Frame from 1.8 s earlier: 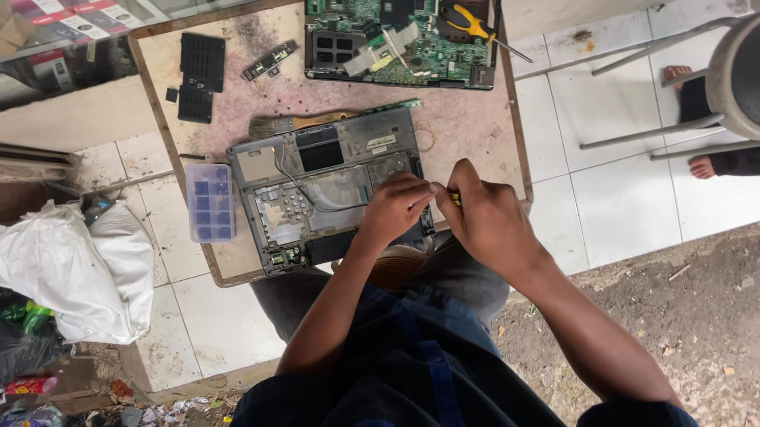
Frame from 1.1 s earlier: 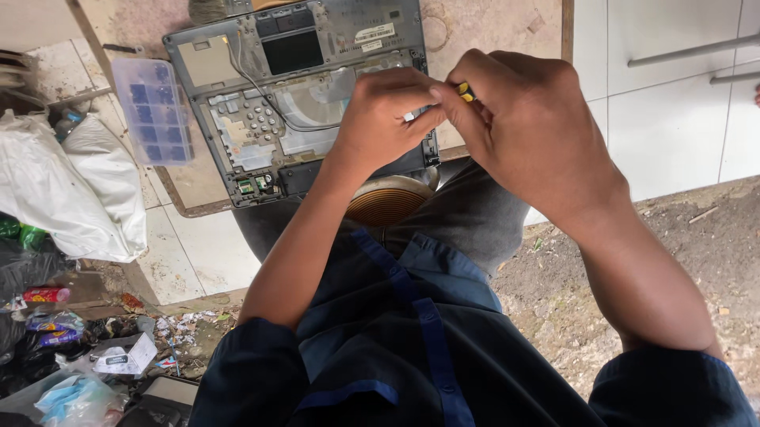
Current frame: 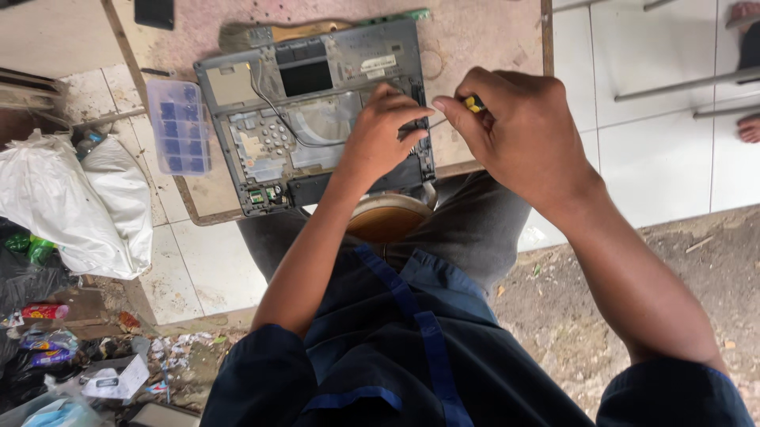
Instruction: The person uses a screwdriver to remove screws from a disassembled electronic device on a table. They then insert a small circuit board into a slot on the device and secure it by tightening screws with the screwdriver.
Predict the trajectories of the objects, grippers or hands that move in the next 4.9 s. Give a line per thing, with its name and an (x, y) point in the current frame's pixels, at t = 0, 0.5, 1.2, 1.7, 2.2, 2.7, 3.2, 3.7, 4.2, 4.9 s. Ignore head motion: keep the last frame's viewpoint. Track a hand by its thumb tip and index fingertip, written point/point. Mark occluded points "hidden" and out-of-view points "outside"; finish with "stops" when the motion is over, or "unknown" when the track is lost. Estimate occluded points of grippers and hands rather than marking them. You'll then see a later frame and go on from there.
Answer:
long screwdriver with yellow and black striped handle: (465, 107) (469, 114) (477, 111) (488, 110) (480, 101) (477, 107) (480, 108) (477, 110) (479, 112) (470, 106)
left hand: (427, 136)/(431, 111) (445, 138)/(444, 127) (420, 117)/(434, 110) (444, 131)/(446, 124) (437, 129)/(441, 120) (437, 127)/(440, 120) (429, 127)/(443, 122) (425, 122)/(438, 122) (425, 123)/(441, 123) (456, 121)/(447, 126)
right hand: (437, 102)/(466, 108) (446, 97)/(470, 116) (470, 106)/(488, 107) (480, 95)/(502, 99) (469, 84)/(490, 91) (467, 89)/(488, 95) (470, 90)/(490, 96) (467, 96)/(488, 100) (470, 102)/(490, 103) (443, 106)/(463, 94)

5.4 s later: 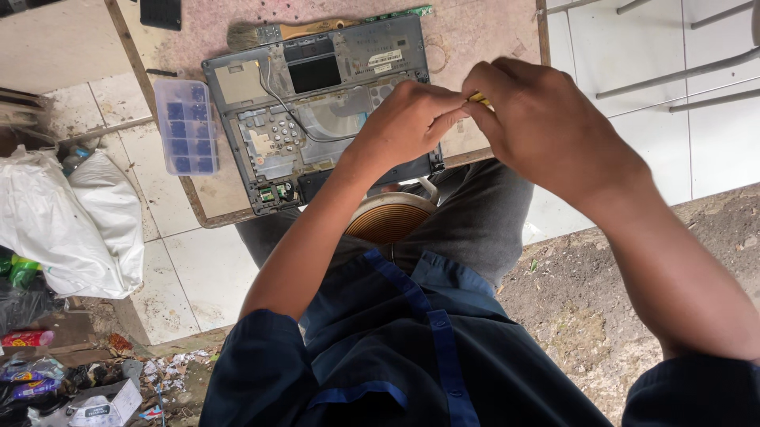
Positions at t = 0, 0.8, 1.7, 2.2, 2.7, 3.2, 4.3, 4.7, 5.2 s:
long screwdriver with yellow and black striped handle: (475, 100) (485, 113) (480, 88) (483, 77) (468, 82) (484, 82) (714, 156) (655, 155) (628, 145)
left hand: (466, 109)/(440, 120) (469, 115)/(487, 114) (468, 99)/(491, 85) (470, 99)/(452, 113) (462, 101)/(479, 110) (473, 103)/(472, 113) (498, 75)/(495, 84) (496, 73)/(505, 77) (483, 27)/(487, 22)
right hand: (470, 107)/(477, 100) (483, 116)/(474, 102) (485, 97)/(490, 92) (473, 89)/(503, 76) (451, 89)/(483, 88) (479, 92)/(497, 82) (756, 155)/(746, 169) (689, 160)/(684, 164) (664, 145)/(658, 157)

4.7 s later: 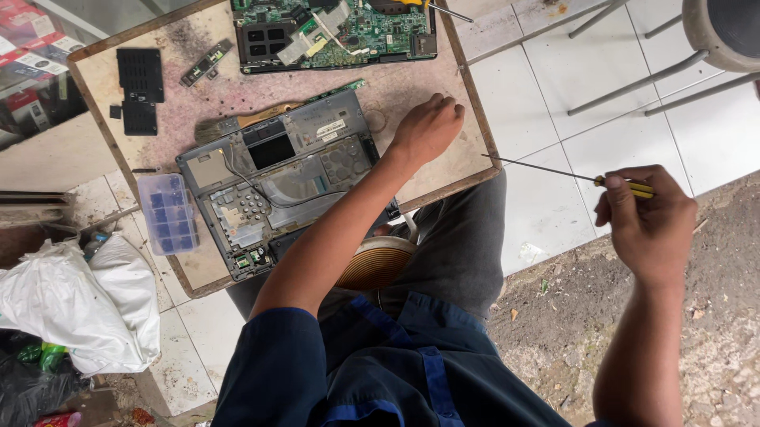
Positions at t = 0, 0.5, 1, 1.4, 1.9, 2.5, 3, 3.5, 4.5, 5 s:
long screwdriver with yellow and black striped handle: (582, 177) (552, 171) (474, 157) (480, 161) (494, 183) (500, 199) (510, 196) (482, 184) (464, 177) (461, 180)
left hand: (441, 119)/(449, 121) (401, 92)/(406, 86) (332, 120)/(335, 117) (335, 141)/(328, 133) (349, 178)/(335, 157) (363, 200)/(350, 183) (372, 205)/(367, 179) (376, 183)/(371, 163) (383, 175)/(384, 158) (370, 170)/(385, 156)
right hand: (611, 178)/(610, 181) (581, 168)/(582, 179) (498, 154)/(503, 159) (507, 161)/(513, 160) (535, 189)/(536, 177) (547, 204)/(547, 193) (548, 196)/(552, 187) (514, 182)/(517, 184) (491, 175)/(494, 174) (484, 180)/(489, 175)

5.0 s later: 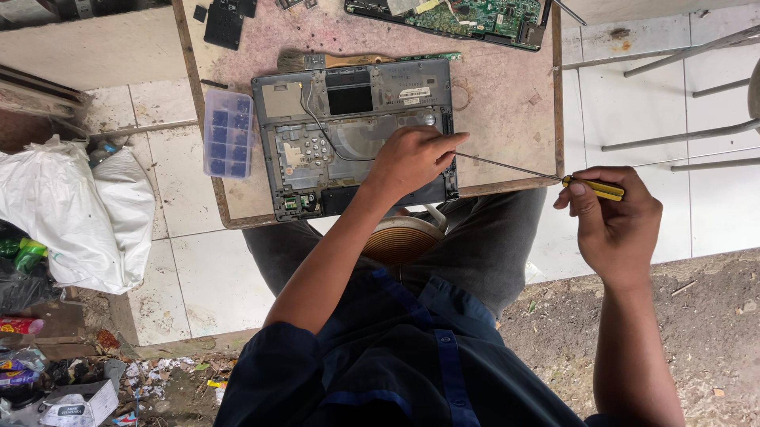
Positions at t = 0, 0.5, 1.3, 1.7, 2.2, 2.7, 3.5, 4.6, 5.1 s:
long screwdriver with yellow and black striped handle: (550, 177) (540, 179) (525, 189) (510, 196) (531, 194) (544, 199) (562, 202) (541, 189) (538, 160)
left hand: (443, 146)/(465, 136) (439, 149)/(465, 127) (433, 156)/(466, 131) (435, 149)/(465, 125) (453, 159)/(471, 156) (458, 176)/(465, 149) (457, 160)/(471, 136) (455, 164)/(472, 141) (447, 149)/(467, 130)
right hand: (577, 182)/(581, 178) (561, 187)/(569, 179) (541, 200)/(549, 191) (519, 210)/(527, 204) (551, 207)/(556, 196) (568, 209)/(575, 200) (587, 211)/(596, 204) (562, 190)/(568, 192) (561, 155)/(565, 161)

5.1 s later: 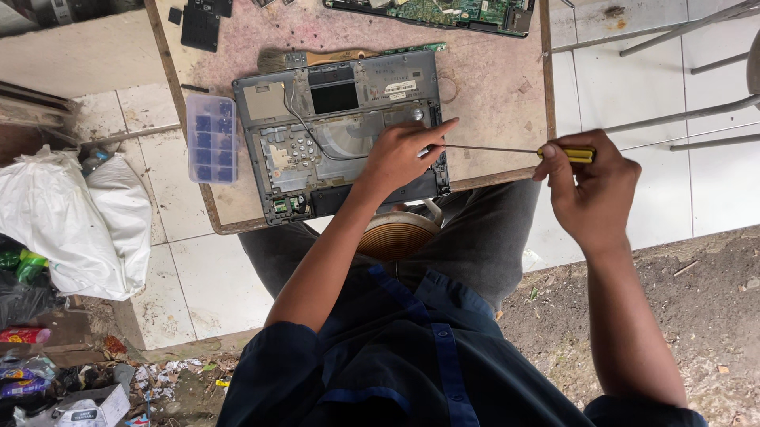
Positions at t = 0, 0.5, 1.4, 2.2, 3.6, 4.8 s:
long screwdriver with yellow and black striped handle: (527, 151) (517, 149) (498, 149) (487, 144) stops
left hand: (437, 142)/(456, 122) (432, 153)/(459, 135) (435, 154)/(461, 143) (476, 149)/(486, 151) (468, 149)/(486, 160) (474, 150)/(496, 148)
right hand: (550, 145)/(555, 150) (530, 143)/(543, 138) (498, 146)/(510, 143) (488, 144)/(480, 126) (471, 144)/(481, 132) (488, 152)/(494, 154)

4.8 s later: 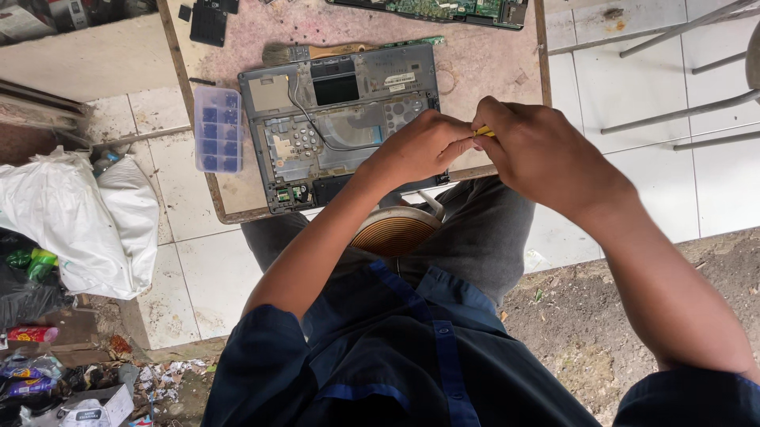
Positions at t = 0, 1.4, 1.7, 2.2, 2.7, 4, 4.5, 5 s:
long screwdriver with yellow and black striped handle: (482, 132) (471, 139) (475, 134) (466, 133) (483, 129) (476, 128) (480, 125) (488, 135)
left hand: (470, 136)/(492, 134) (460, 148)/(462, 154) (460, 143)/(471, 143) (455, 145)/(460, 147) (458, 148)/(474, 136) (476, 138)/(474, 146) (479, 139)/(459, 153) (470, 145)/(479, 142)
right hand: (483, 134)/(488, 135) (476, 154)/(482, 126) (484, 142)/(475, 120) (477, 139)/(467, 109) (477, 135)/(481, 118) (467, 127)/(464, 111) (479, 125)/(478, 110) (487, 140)/(476, 113)

